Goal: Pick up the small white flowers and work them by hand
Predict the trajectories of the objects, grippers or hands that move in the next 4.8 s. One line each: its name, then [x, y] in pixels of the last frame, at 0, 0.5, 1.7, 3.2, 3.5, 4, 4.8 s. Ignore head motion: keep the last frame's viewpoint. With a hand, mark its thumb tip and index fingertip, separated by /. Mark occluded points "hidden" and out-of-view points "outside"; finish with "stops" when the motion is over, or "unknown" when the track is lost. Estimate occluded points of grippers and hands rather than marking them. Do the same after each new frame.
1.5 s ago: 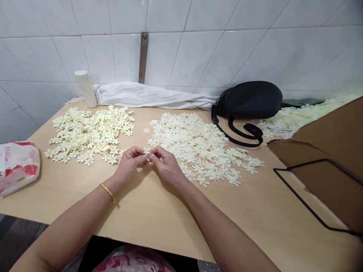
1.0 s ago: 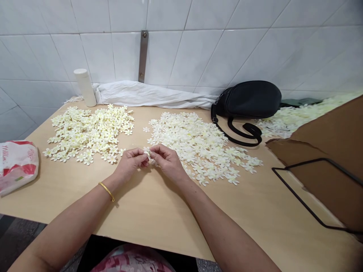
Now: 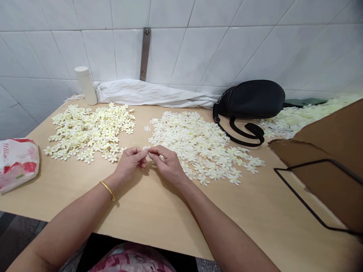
small white flower: [147, 152] [149, 150] [153, 154] [179, 140] [178, 141] [179, 140] [151, 148]
left hand: [149, 151]/[144, 159] [153, 155]/[147, 158] [149, 156]/[150, 156] [173, 164]/[174, 164] [174, 164]/[178, 164] [172, 163]/[174, 163] [154, 143]/[152, 151]
right hand: [151, 154]/[145, 155] [155, 151]/[152, 155] [157, 150]/[157, 158] [181, 134]/[179, 143] [181, 135]/[180, 142] [182, 134]/[180, 141] [157, 152]/[150, 152]

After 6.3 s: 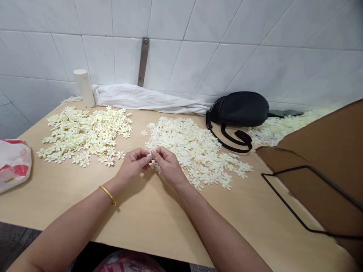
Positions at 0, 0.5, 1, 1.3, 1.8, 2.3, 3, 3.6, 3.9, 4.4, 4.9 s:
small white flower: [151, 156] [158, 153] [147, 155] [147, 157] [150, 154] [147, 154] [152, 158] [150, 159] stops
left hand: [153, 157]/[151, 160] [150, 155]/[147, 159] [142, 153]/[141, 157] [146, 156]/[145, 160] [152, 156]/[148, 163] [147, 150]/[147, 160] [151, 153]/[152, 158] [151, 157]/[150, 163] stops
right hand: [152, 152]/[155, 159] [158, 150]/[158, 155] [156, 155]/[151, 154] [153, 157]/[151, 159] [151, 155]/[149, 157] [154, 158]/[147, 159] [156, 156]/[150, 158] [152, 158]/[148, 163] stops

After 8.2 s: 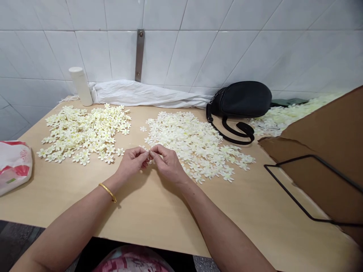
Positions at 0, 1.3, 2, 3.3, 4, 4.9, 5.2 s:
left hand: [151, 154]/[150, 161] [151, 154]/[152, 159] [151, 154]/[152, 160] [151, 154]/[148, 157] [149, 155]/[147, 156] [143, 145]/[142, 147] [145, 145]/[146, 146]
right hand: [152, 153]/[151, 158] [153, 154]/[149, 160] [153, 154]/[149, 160] [152, 154]/[147, 158] [152, 155]/[147, 158] [164, 159]/[157, 160] [162, 175]/[155, 174]

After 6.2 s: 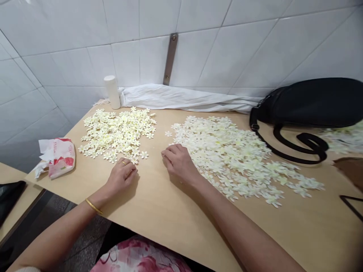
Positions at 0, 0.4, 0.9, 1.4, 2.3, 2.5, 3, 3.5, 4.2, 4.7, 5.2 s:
small cream flower with yellow center: [144, 155] [144, 156] [150, 168] [150, 167] [171, 157] [171, 156] [168, 159] [170, 155] [167, 158] [169, 157] [165, 154]
left hand: [136, 170]/[136, 177] [133, 166]/[132, 172] [159, 145]/[159, 149] [154, 144]/[153, 149] [171, 150]/[166, 161] [170, 148]/[166, 160] [173, 153]/[166, 161] [172, 149]/[171, 159] [170, 152]/[167, 160] [172, 153]/[166, 163] [164, 151]/[163, 154]
right hand: [165, 156]/[161, 158] [148, 158]/[146, 159] [153, 163]/[150, 160] [154, 165]/[152, 166] [174, 154]/[175, 159] [171, 156]/[175, 162] [164, 163]/[173, 168] [168, 157]/[172, 163] [162, 162]/[170, 166] [166, 162]/[172, 166] [171, 155]/[170, 147]

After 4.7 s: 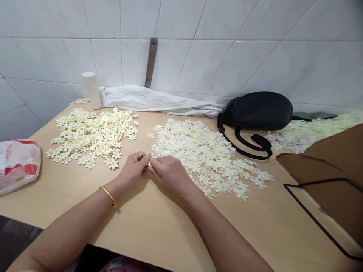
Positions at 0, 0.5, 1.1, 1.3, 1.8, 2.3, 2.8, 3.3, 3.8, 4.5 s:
small cream flower with yellow center: [150, 159] [146, 156] [149, 153] [149, 153] [152, 155] [153, 152] [155, 153] [151, 156] [149, 156] [153, 160]
left hand: [153, 155]/[148, 165] [145, 154]/[144, 156] [149, 155]/[146, 158] [150, 156]/[146, 160] [154, 158]/[153, 164] [150, 153]/[152, 148] [154, 156]/[159, 152] [158, 158]/[159, 157] [153, 157]/[147, 166] [157, 160]/[157, 170]
right hand: [147, 165]/[153, 169] [152, 157]/[151, 148] [150, 158]/[148, 143] [150, 158]/[146, 144] [155, 157]/[148, 153] [155, 155]/[157, 167] [155, 155]/[157, 165] [156, 159]/[154, 167] [157, 160]/[154, 160] [156, 153]/[142, 154]

